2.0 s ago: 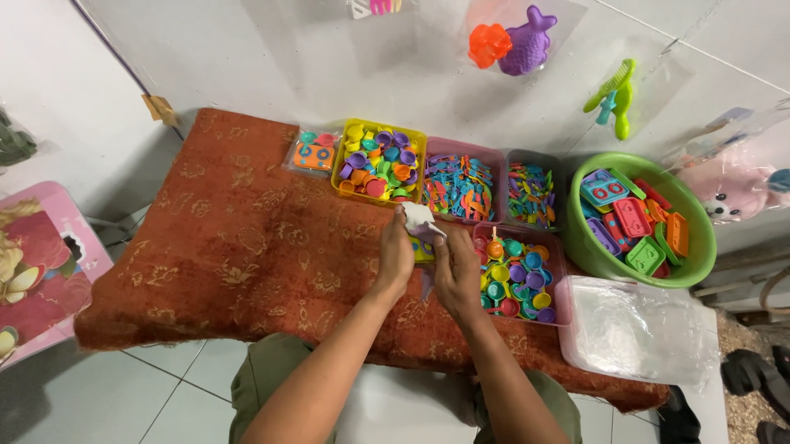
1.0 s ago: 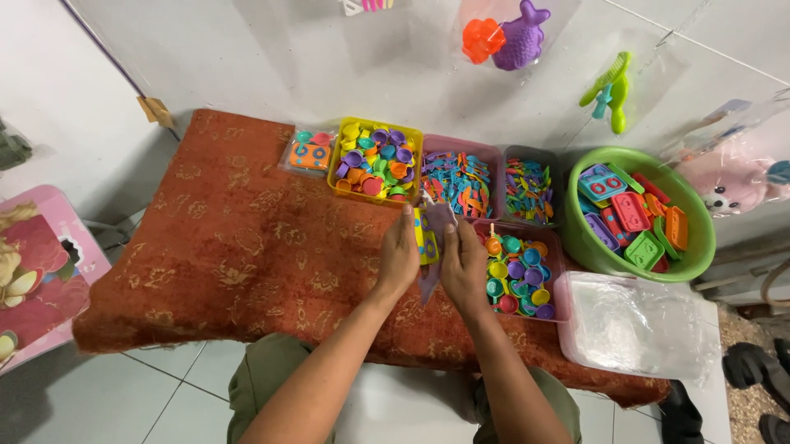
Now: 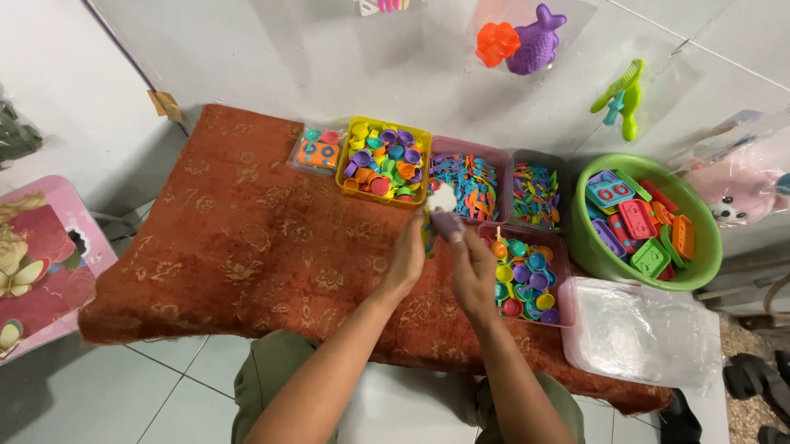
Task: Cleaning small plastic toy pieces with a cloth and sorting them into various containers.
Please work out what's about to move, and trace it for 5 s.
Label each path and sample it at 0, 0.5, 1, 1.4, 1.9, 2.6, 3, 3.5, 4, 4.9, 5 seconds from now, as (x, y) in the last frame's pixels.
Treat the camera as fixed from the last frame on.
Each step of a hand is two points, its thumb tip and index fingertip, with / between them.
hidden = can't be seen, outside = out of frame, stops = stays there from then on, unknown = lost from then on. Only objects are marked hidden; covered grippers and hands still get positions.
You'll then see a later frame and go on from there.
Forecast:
yellow plastic toy stove: (427, 232) (440, 235) (453, 239) (440, 228) (456, 247) (451, 236) (443, 235) (439, 237) (438, 223) (443, 230) (443, 231)
small white-lilac wiping cloth: (446, 216) (435, 217) (472, 246) (467, 234) (479, 234) (465, 253) (464, 249) (448, 213) (451, 208) (462, 239) (461, 244)
left hand: (425, 206)/(438, 196) (431, 219)/(451, 219) (466, 256)/(457, 199) (455, 250)/(436, 185) (453, 271)/(468, 201) (440, 226)/(449, 204) (434, 226)/(437, 212) (442, 233)/(437, 211) (443, 238)/(438, 209) stops
right hand: (460, 229)/(437, 224) (441, 237)/(431, 211) (471, 226)/(466, 233) (472, 230)/(463, 221) (464, 232)/(471, 215) (464, 239)/(470, 218) (479, 224)/(466, 232) (447, 228)/(444, 215) (449, 228)/(445, 213) (465, 230)/(460, 222) (457, 229)/(457, 219)

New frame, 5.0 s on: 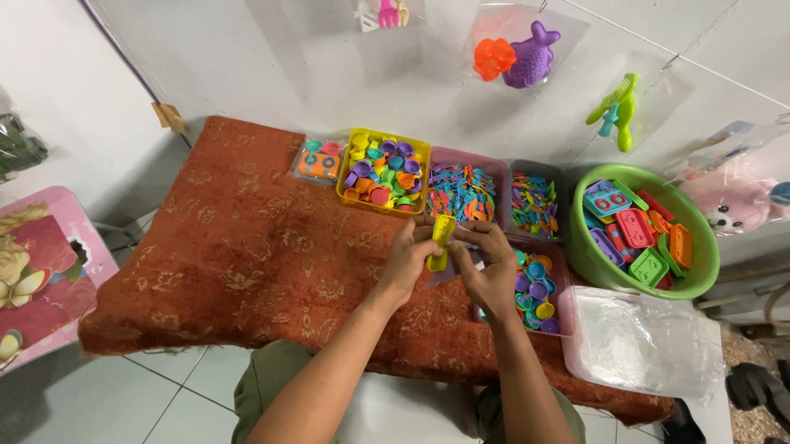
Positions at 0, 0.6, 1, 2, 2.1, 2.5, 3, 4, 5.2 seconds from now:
yellow plastic toy stove: (441, 243) (442, 247) (439, 244) (441, 258) (443, 258) (437, 256) (438, 257) (431, 238) (424, 242)
small white-lilac wiping cloth: (458, 255) (458, 252) (456, 258) (465, 252) (464, 251) (450, 262) (458, 256) (445, 267) (448, 260)
left hand: (440, 252)/(440, 225) (452, 241)/(447, 226) (439, 228)/(439, 221) (439, 229)/(446, 241) (439, 234)/(445, 245) (432, 232)/(444, 236) (432, 236)/(446, 251) (421, 231)/(434, 216) (410, 224)/(423, 218)
right hand: (454, 241)/(453, 232) (452, 240)/(447, 233) (457, 240)/(458, 229) (455, 237)/(458, 234) (456, 238)/(457, 235) (436, 256)/(437, 250) (444, 242)/(447, 236) (425, 268)/(430, 255) (441, 247)/(436, 242)

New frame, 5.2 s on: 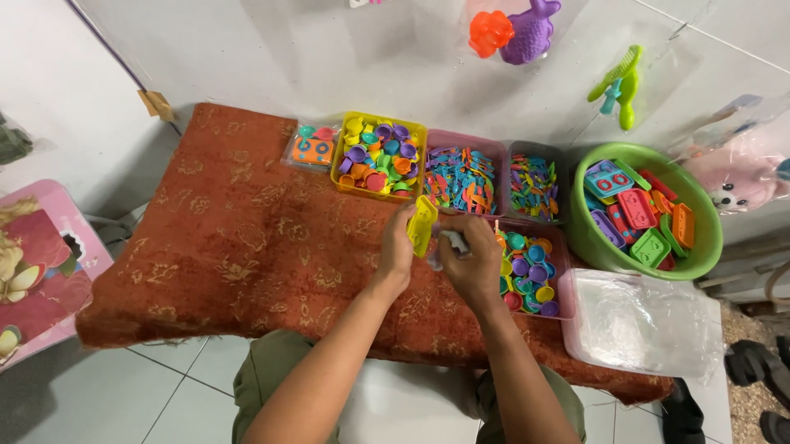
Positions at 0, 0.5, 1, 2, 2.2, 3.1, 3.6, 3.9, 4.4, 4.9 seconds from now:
yellow plastic toy stove: (422, 226) (426, 233) (424, 221) (425, 223) (423, 222) (440, 229) (445, 233) (452, 219) (448, 239) (447, 232)
small white-lilac wiping cloth: (447, 244) (442, 245) (431, 255) (444, 248) (440, 251) (458, 235) (462, 236) (461, 235) (471, 233) (468, 233)
left hand: (408, 207)/(421, 201) (424, 210)/(433, 213) (418, 209)/(430, 199) (414, 208)/(427, 194) (409, 206)/(423, 194) (431, 214)/(449, 213) (439, 218)/(451, 211) (447, 225)/(455, 204) (446, 223)/(454, 209) (447, 220)/(444, 196)
right hand: (440, 231)/(435, 226) (431, 238)/(425, 232) (424, 251)/(418, 237) (425, 239)/(429, 235) (426, 239)/(433, 233) (448, 228)/(451, 220) (454, 227)/(458, 220) (457, 229)/(455, 225) (454, 222)/(458, 215) (465, 223)/(469, 212)

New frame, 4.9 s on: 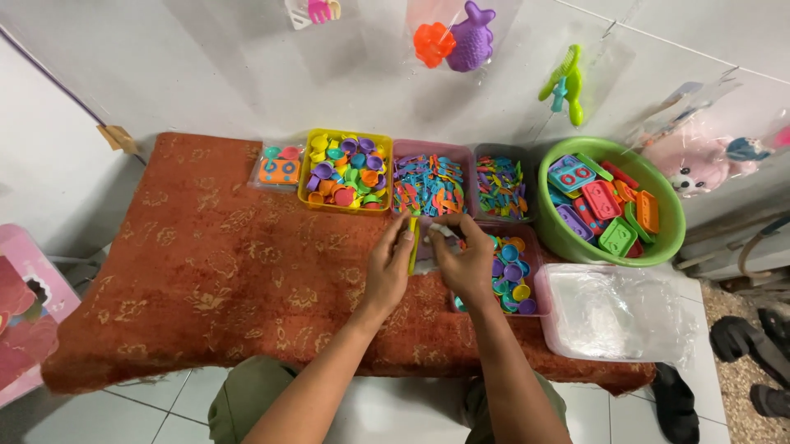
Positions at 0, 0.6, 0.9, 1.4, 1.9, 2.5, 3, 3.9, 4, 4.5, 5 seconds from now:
yellow plastic toy stove: (413, 244) (417, 249) (417, 232) (419, 235) (418, 232) (413, 246) (402, 233) (399, 240) (396, 240) (400, 246) (400, 251)
small white-lilac wiping cloth: (433, 243) (432, 256) (425, 283) (424, 275) (422, 267) (423, 260) (416, 283) (411, 254) (408, 255) (411, 256) (412, 249)
left hand: (411, 233)/(408, 208) (417, 234)/(425, 213) (411, 238)/(420, 212) (418, 240)/(427, 215) (416, 237)/(423, 210) (410, 239)/(417, 211) (394, 234)/(402, 207) (392, 231)/(407, 214) (383, 230)/(398, 214) (392, 231)/(409, 225) (394, 237)/(410, 226)
right hand: (431, 234)/(432, 222) (428, 239)/(431, 229) (423, 250)/(428, 242) (427, 241)/(431, 236) (424, 238)/(428, 231) (419, 237)/(424, 228) (407, 256)/(412, 246) (395, 253)/(398, 244) (395, 257)/(397, 247) (398, 258)/(395, 247) (401, 247)/(404, 239)

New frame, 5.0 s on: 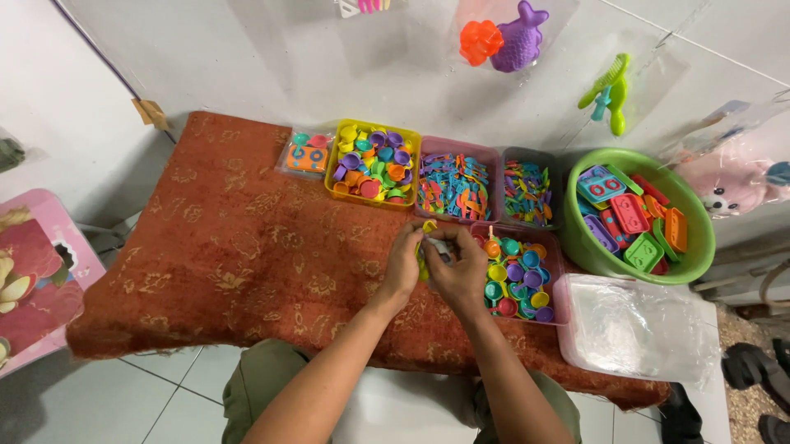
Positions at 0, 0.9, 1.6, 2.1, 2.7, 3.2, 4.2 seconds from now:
yellow plastic toy stove: (425, 248) (432, 255) (430, 239) (436, 258) (427, 236) (429, 236) (428, 222)
small white-lilac wiping cloth: (438, 247) (451, 241) (452, 244) (457, 241) (443, 242) stops
left hand: (420, 233)/(436, 224) (432, 232)/(442, 222) (425, 212)/(440, 235) (442, 223)/(446, 255) (425, 221)/(426, 217) (429, 226)/(430, 215) (425, 237)/(429, 204)
right hand: (428, 244)/(431, 236) (443, 231)/(443, 224) (449, 233)/(451, 222) (450, 232)/(445, 225) (436, 235)/(432, 231) (439, 233)/(434, 229) (435, 238)/(434, 226)

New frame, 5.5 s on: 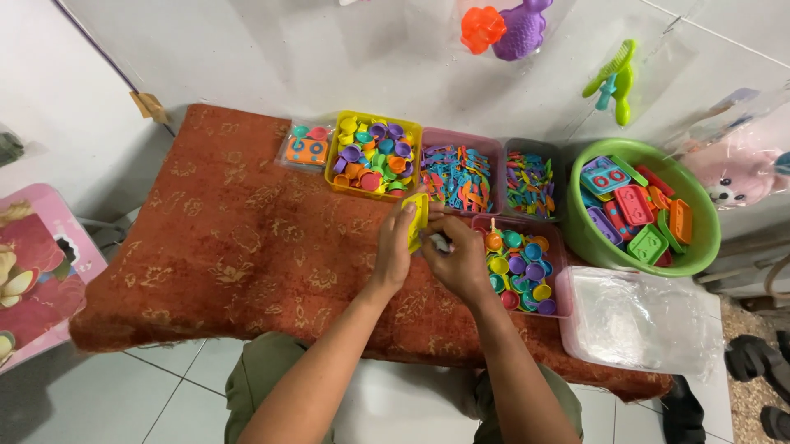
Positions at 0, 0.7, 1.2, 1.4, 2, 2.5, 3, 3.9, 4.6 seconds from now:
yellow plastic toy stove: (417, 221) (418, 212) (416, 221) (415, 221) (423, 220) (428, 237) (425, 239) (414, 223) hidden
small white-lilac wiping cloth: (439, 242) (434, 247) (430, 267) (431, 274) (444, 241) (445, 256) (448, 224) (436, 225) (426, 211)
left hand: (412, 210)/(423, 182) (414, 213)/(426, 190) (414, 231)/(430, 194) (412, 231)/(426, 196) (416, 224)/(434, 192) (422, 209)/(436, 205) (412, 206)/(435, 207) (432, 224)/(424, 204) (406, 199)/(418, 202)
right hand: (423, 239)/(422, 231) (420, 244)/(416, 237) (419, 245)/(420, 237) (414, 254)/(415, 245) (429, 233)/(431, 227) (443, 222)/(444, 217) (442, 227)/(447, 224) (443, 229)/(454, 230) (416, 236)/(419, 215)

